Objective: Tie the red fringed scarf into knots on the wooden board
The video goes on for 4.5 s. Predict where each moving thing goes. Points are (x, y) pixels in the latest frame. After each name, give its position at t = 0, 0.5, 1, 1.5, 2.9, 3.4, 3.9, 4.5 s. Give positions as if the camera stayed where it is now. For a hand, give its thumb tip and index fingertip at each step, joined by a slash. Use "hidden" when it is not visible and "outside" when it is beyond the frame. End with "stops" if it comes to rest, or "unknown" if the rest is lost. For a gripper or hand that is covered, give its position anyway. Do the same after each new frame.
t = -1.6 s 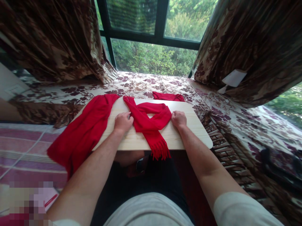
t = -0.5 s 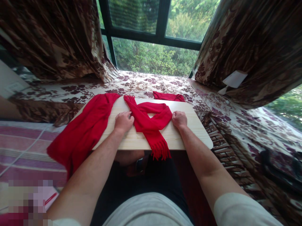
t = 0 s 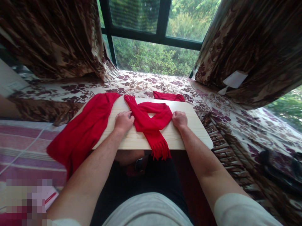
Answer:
red fringed scarf: (150, 123) (150, 123) (151, 124) (149, 114) stops
wide bunched red cloth: (84, 130) (84, 130) (84, 130) (84, 130) (84, 130) (84, 130) (87, 128) (100, 127)
smartphone with cable: (46, 195) (46, 195) (46, 195) (46, 195) (38, 191) (38, 197) stops
left hand: (132, 117)/(132, 113) (132, 117)/(132, 113) (146, 121)/(146, 113) (143, 127)/(142, 118) (52, 183)/(34, 191) (39, 160)/(27, 158) (74, 134)/(70, 129) (95, 140)/(84, 133)
right hand: (174, 113)/(173, 115) (174, 113)/(173, 115) (167, 112)/(165, 110) (138, 121)/(138, 116) (133, 124)/(140, 118) (133, 125)/(138, 118) stops

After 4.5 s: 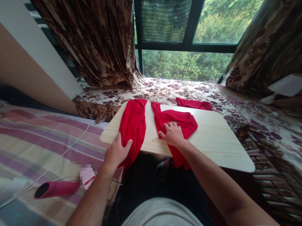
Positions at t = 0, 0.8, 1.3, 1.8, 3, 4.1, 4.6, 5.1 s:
red fringed scarf: (175, 121) (175, 121) (175, 121) (175, 121) (175, 121) (174, 137) stops
smartphone with cable: (87, 176) (86, 172) (87, 171) (94, 136) (113, 126) (114, 129) stops
left hand: (130, 140)/(122, 133) (96, 171)/(80, 178) (97, 175)/(84, 177) (102, 145)/(82, 140) (117, 132)/(104, 125) (179, 134)/(179, 127) (177, 132)/(176, 126) (175, 134)/(178, 133)
right hand: (159, 131)/(165, 127) (159, 132)/(164, 124) (159, 131)/(163, 123) (158, 131)/(163, 124) (159, 130)/(163, 125) (184, 130)/(185, 127) (187, 126)/(183, 122) (183, 137)/(184, 137)

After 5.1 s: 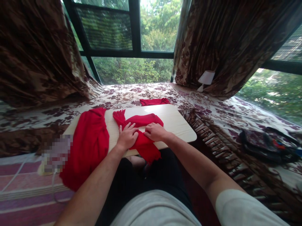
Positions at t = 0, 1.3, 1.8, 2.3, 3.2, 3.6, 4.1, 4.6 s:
red fringed scarf: (142, 136) (142, 135) (142, 135) (142, 135) (146, 133) (151, 128) (149, 132) (148, 131)
left hand: (136, 132)/(139, 131) (126, 132)/(126, 125) (127, 136)/(127, 133) (128, 138)/(131, 132) (134, 139)/(136, 135) stops
right hand: (143, 133)/(146, 133) (155, 125)/(151, 125) (162, 123)/(163, 127) (147, 128)/(150, 131) (151, 112)/(150, 112) (180, 99)/(180, 98) (165, 119)/(166, 113) (173, 117)/(172, 114)

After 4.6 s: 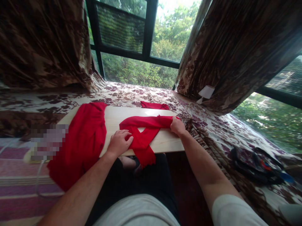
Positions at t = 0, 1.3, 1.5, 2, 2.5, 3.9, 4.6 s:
red fringed scarf: (146, 134) (144, 133) (143, 134) (147, 127) (154, 127) (151, 128) (148, 125)
left hand: (132, 136)/(132, 136) (128, 136)/(123, 125) (125, 136)/(123, 126) (131, 135)/(131, 129) (133, 139)/(133, 133) stops
right hand: (173, 124)/(172, 121) (148, 119)/(148, 113) (142, 120)/(141, 118) unknown

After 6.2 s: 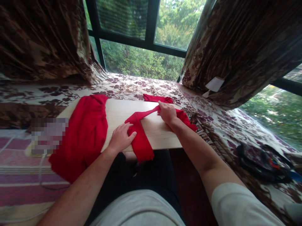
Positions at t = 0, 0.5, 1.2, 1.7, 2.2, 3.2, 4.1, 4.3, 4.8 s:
red fringed scarf: (147, 114) (149, 109) (148, 111) (147, 110) (145, 113) (154, 101) (149, 84) (146, 83) (135, 83)
left hand: (134, 131)/(133, 125) (142, 103)/(143, 98) (152, 97)/(152, 97) (147, 97)/(152, 93) (145, 95)/(147, 94) (148, 67)/(149, 65) (146, 9)/(147, 7) (146, 6)/(140, 11) outside
right hand: (161, 110)/(159, 102) (152, 96)/(145, 84) (151, 92)/(146, 79) (155, 94)/(151, 84) (156, 107)/(155, 101) (156, 108)/(157, 109) (163, 102)/(152, 107) (147, 124)/(147, 123) (150, 141)/(144, 135)

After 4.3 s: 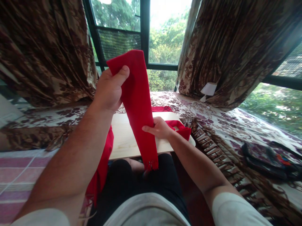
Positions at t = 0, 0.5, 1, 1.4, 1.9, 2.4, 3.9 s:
red fringed scarf: (137, 100) (131, 101) (122, 103) (120, 103) (118, 101) (148, 104) (145, 123)
left hand: (130, 67)/(128, 67) (113, 59)/(113, 58) (102, 60)/(103, 60) (95, 64)/(96, 63) (94, 67)/(93, 73) (87, 72)/(87, 73) (113, 108)/(108, 114)
right hand: (142, 129)/(143, 129) (146, 143)/(142, 139) (146, 148)/(142, 146) (150, 148)/(144, 146) (157, 149)/(151, 147) (193, 118)/(185, 106) (170, 134)/(169, 133)

